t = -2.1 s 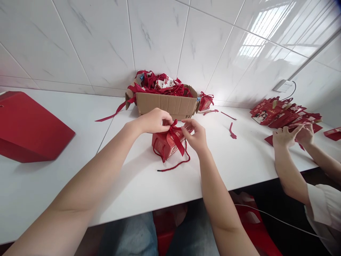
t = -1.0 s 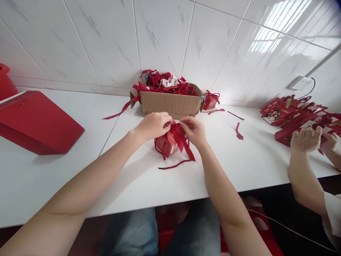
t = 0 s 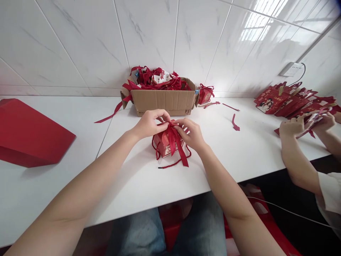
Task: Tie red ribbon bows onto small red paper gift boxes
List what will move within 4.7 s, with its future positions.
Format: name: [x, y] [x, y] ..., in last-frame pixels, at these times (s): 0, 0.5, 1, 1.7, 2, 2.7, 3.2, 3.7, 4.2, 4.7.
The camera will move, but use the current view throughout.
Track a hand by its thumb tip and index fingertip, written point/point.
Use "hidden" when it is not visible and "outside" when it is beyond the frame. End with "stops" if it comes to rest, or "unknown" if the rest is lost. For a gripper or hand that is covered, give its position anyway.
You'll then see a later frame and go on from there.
right hand: [177, 126]/[172, 125] [180, 128]/[167, 127] [177, 131]/[163, 133] [180, 128]/[169, 126] [181, 129]/[169, 124] [181, 128]/[171, 127] [177, 129]/[168, 125] [179, 132]/[165, 133] [179, 129]/[168, 125] [179, 131]/[168, 127]

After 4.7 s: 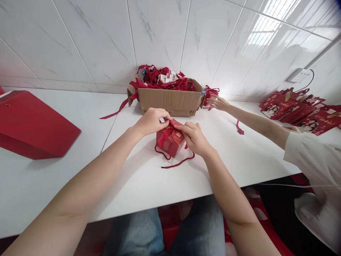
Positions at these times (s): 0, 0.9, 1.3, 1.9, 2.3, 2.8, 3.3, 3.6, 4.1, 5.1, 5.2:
left hand: [169, 121]/[171, 123] [176, 126]/[177, 126] [176, 125]/[174, 126] [171, 119]/[174, 121] [170, 124]/[171, 123] [174, 127]/[174, 124] [173, 123]/[173, 123] [173, 119]/[174, 123] [174, 120]/[167, 126] stops
right hand: [185, 131]/[173, 127] [189, 120]/[190, 123] [182, 131]/[189, 140] [189, 124]/[190, 126] [181, 127]/[177, 126] [183, 129]/[177, 128] [184, 130]/[176, 129] [184, 130]/[176, 129] [184, 130]/[175, 129] [183, 134]/[176, 129] [184, 134]/[177, 129]

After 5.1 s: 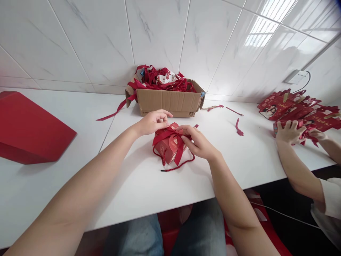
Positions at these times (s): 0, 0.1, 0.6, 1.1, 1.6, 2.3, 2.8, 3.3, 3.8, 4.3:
small red gift box with ribbon bow: [168, 144] [168, 144] [175, 144] [181, 145] [181, 146] [177, 143] [167, 142] stops
left hand: [173, 124]/[163, 128] [173, 124]/[164, 127] [175, 122]/[169, 125] [183, 132]/[181, 134] [179, 137]/[173, 135] [180, 133]/[173, 131] [174, 129]/[171, 127] [174, 128]/[170, 129] [175, 129]/[172, 132] [172, 116]/[164, 123]
right hand: [184, 137]/[176, 132] [184, 137]/[177, 132] [190, 124]/[184, 123] [188, 122]/[188, 127] [191, 120]/[191, 126] [200, 114]/[198, 125] [180, 132]/[183, 134] [179, 137]/[181, 137] [176, 141]/[175, 142] [187, 129]/[185, 120]

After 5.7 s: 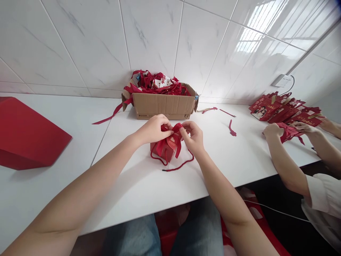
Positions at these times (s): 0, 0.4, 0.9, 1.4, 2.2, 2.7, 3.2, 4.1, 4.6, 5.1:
small red gift box with ribbon bow: [164, 144] [165, 145] [165, 145] [166, 144] [167, 143] [167, 143] [167, 143] [177, 145] [175, 142] [175, 142]
left hand: [173, 132]/[171, 133] [173, 133]/[170, 134] [173, 128]/[169, 128] [171, 123]/[158, 130] [167, 124]/[161, 128] [166, 123]/[161, 128] [165, 115]/[155, 125] [172, 133]/[168, 126] [165, 135]/[163, 129] [181, 138]/[172, 133]
right hand: [181, 129]/[181, 128] [182, 129]/[183, 132] [182, 131]/[182, 128] [185, 134]/[172, 128] [182, 136]/[169, 135] [182, 136]/[169, 133] [182, 135]/[176, 127] [188, 128]/[187, 121] [190, 132]/[187, 124] [189, 129]/[187, 122]

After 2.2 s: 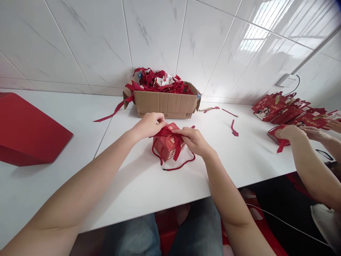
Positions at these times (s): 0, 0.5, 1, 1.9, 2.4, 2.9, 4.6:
small red gift box with ribbon bow: [168, 142] [168, 142] [168, 142] [178, 144] [176, 141] stops
left hand: [168, 123]/[162, 127] [168, 122]/[162, 126] [166, 113]/[156, 124] [173, 132]/[169, 125] [166, 134]/[164, 127] [183, 137]/[173, 132] [164, 138]/[153, 134]
right hand: [184, 135]/[171, 134] [184, 135]/[170, 132] [184, 134]/[178, 125] [190, 127]/[189, 120] [192, 132]/[189, 123] [191, 129]/[189, 121] [188, 126]/[190, 122]

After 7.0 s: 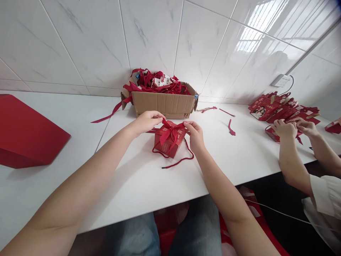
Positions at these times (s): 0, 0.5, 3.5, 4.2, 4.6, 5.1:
small red gift box with ribbon bow: [169, 139] [169, 139] [218, 123] stops
plain red folding paper box: [28, 132] [28, 132] [19, 135] [154, 138] [155, 135] [153, 138]
left hand: [166, 120]/[166, 121] [168, 120]/[168, 123] [46, 142]/outside [148, 140]/[132, 115] [151, 142]/[139, 120] [147, 150]/[151, 136]
right hand: [184, 123]/[185, 126] [184, 123]/[185, 128] [215, 129]/[234, 123] [217, 127]/[238, 116] [162, 141]/[159, 133] [160, 149]/[160, 144]

